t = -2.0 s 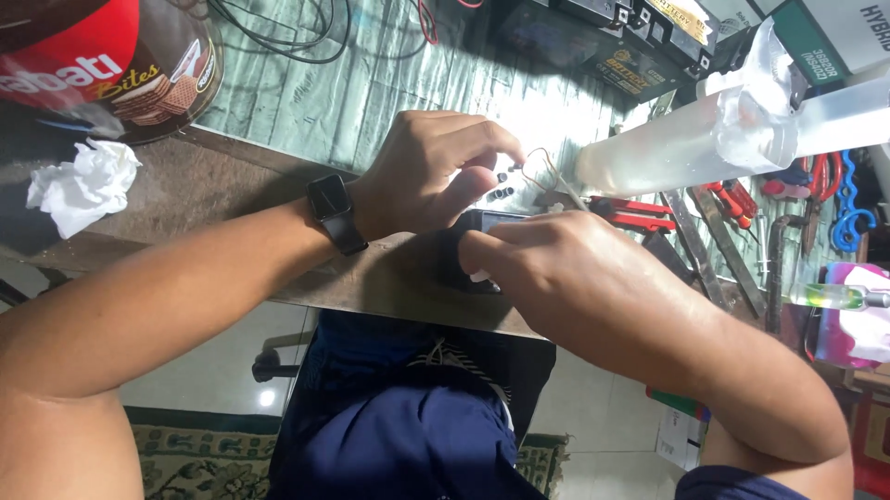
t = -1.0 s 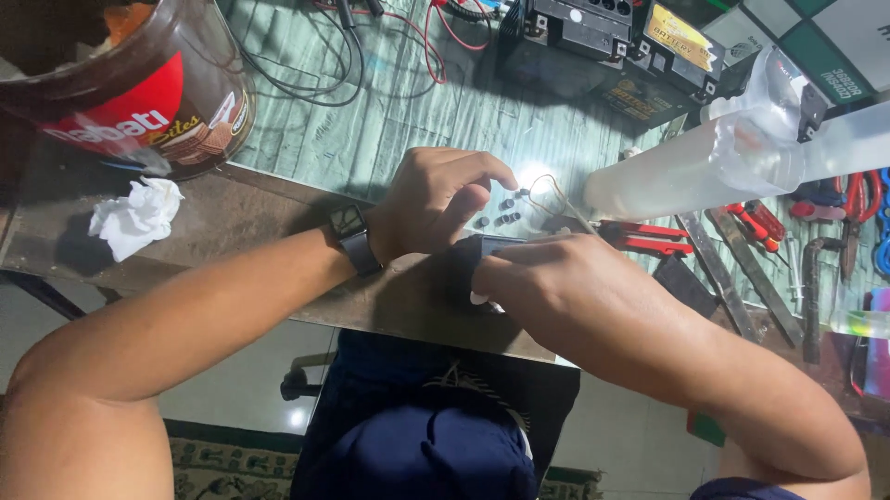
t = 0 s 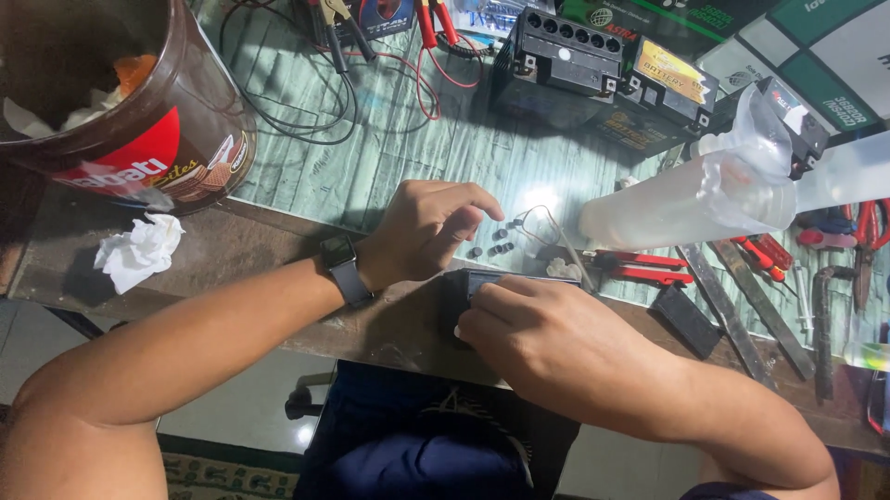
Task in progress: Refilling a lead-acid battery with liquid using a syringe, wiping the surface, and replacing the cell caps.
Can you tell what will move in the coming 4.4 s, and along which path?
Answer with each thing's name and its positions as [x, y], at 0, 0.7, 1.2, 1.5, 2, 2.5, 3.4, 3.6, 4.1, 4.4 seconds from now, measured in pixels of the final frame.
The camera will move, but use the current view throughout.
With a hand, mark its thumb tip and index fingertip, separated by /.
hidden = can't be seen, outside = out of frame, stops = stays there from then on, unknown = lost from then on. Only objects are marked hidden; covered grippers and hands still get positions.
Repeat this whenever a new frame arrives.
small white tissue wad: [460, 332] [460, 329] [459, 328] [469, 315] [461, 328] [460, 330] [469, 322] [470, 326] hidden hidden
right hand: [480, 328]/[493, 347] [473, 337]/[462, 317] [489, 335]/[497, 353] [471, 337]/[494, 362] [478, 338]/[498, 356] [481, 342]/[497, 357] [473, 343]/[483, 341] [471, 346]/[485, 347] [489, 340]/[493, 362] [482, 342]/[489, 360]

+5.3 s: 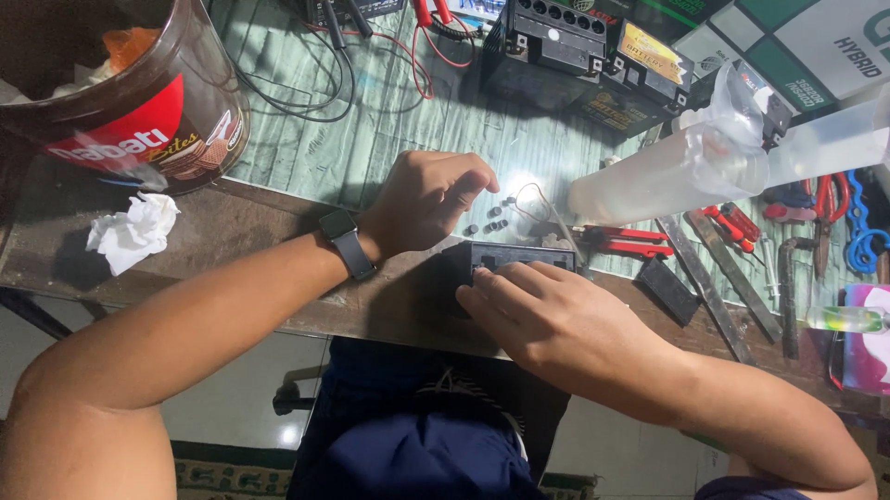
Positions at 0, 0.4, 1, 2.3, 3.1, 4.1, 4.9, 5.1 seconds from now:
small white tissue wad: [480, 274] [474, 279] [679, 280] [657, 327] [626, 317] [583, 286] [580, 278] [567, 268]
left hand: [475, 180]/[490, 198] [469, 177]/[487, 194] [471, 174]/[489, 192] [511, 329]/[471, 300] [493, 330]/[478, 218] [496, 317]/[471, 227] stops
right hand: [487, 302]/[470, 294] [495, 303]/[468, 284] [697, 273]/[694, 261] [642, 301]/[628, 332] [612, 306]/[619, 295] [568, 295]/[578, 294] [585, 276]/[582, 273] [571, 271]/[571, 274]

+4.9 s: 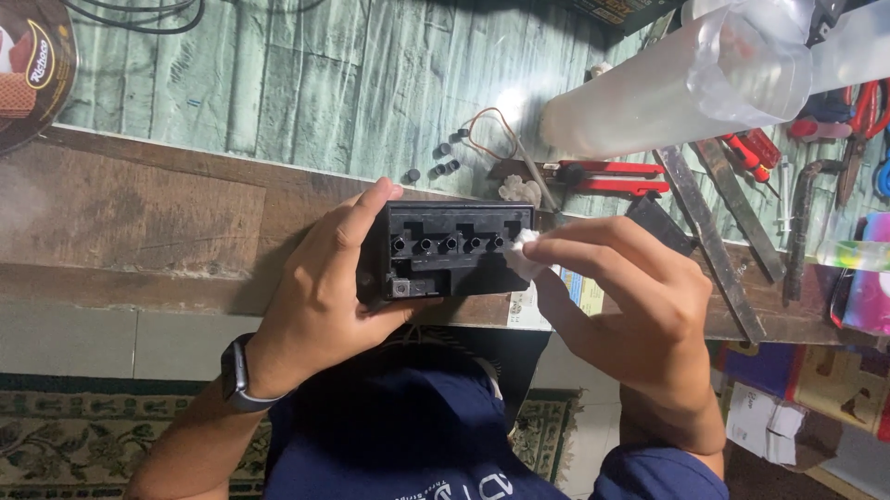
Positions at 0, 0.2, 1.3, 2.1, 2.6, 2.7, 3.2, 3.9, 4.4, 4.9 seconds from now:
small white tissue wad: [524, 254] [510, 239] [507, 241] [512, 253] [519, 254] [530, 252] [565, 230] [511, 243] [481, 244] [459, 237]
right hand: [532, 251]/[525, 251] [516, 243]/[514, 249] [538, 246]/[499, 236] [527, 233]/[522, 259] [538, 247]/[515, 255] [533, 242]/[528, 243] [566, 230]/[562, 241] [519, 261]/[505, 260] [503, 265]/[487, 268] [467, 280]/[466, 281]

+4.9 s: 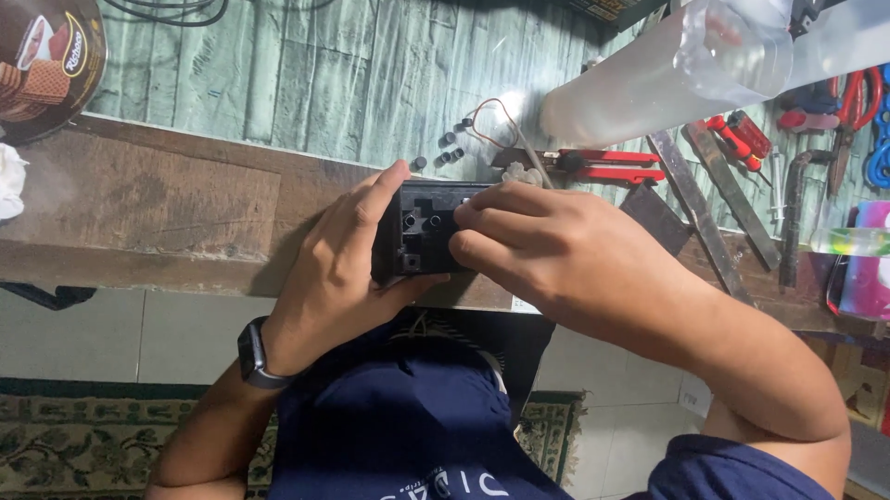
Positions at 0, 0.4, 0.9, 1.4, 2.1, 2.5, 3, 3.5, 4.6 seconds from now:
small black lead-acid battery: [448, 228] [448, 231] [445, 232] [447, 237] [457, 236] [458, 236] [450, 234] [443, 237] [433, 244]
small white tissue wad: [466, 206] [464, 228] hidden hidden [484, 227] [478, 231] [472, 230] [463, 219] [428, 233]
left hand: [443, 278]/[398, 168] [441, 279]/[405, 189] [445, 276]/[398, 170] [448, 283]/[398, 179] stops
right hand: [475, 247]/[474, 247] [468, 215]/[428, 205] [473, 221]/[472, 227] [459, 254]/[482, 240] [470, 263]/[465, 237] [485, 214]/[482, 198] [466, 232]/[474, 222] [462, 234]/[452, 230] [424, 222]/[421, 230]

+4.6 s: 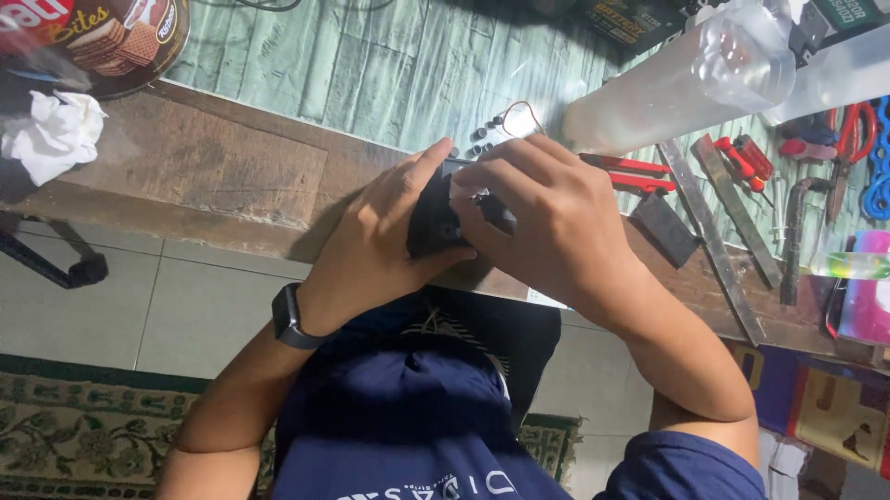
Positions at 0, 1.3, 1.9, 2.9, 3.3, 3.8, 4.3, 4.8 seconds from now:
small black lead-acid battery: [470, 211] [496, 213] [496, 212] [493, 214] [499, 210] stops
left hand: [471, 255]/[444, 146] [471, 261]/[445, 142] [472, 265]/[451, 152] [466, 245]/[465, 194] [471, 195]/[459, 180] [458, 164]/[449, 194] [462, 205]/[476, 120] [462, 176]/[452, 189]
right hand: [468, 184]/[467, 188] [461, 201]/[446, 127] [462, 203]/[429, 101] [489, 249]/[518, 212] [499, 253]/[528, 205] [496, 242]/[522, 210] stops

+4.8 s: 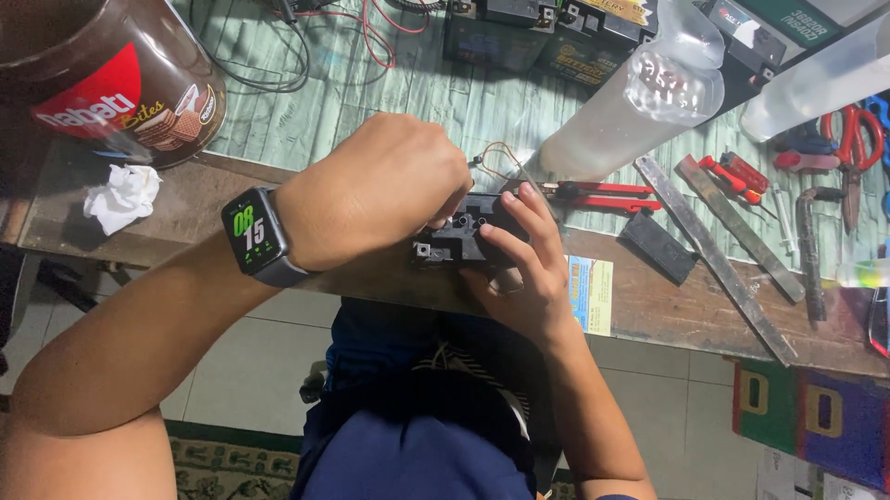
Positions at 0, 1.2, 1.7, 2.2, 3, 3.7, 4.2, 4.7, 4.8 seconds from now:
left hand: [431, 204]/[423, 216] [434, 209]/[419, 206] [436, 189]/[426, 203] [438, 190]/[431, 207] [458, 204]/[434, 211] [486, 299]/[424, 227] [474, 262]/[417, 220] [437, 210]/[424, 217] [441, 213]/[424, 220]

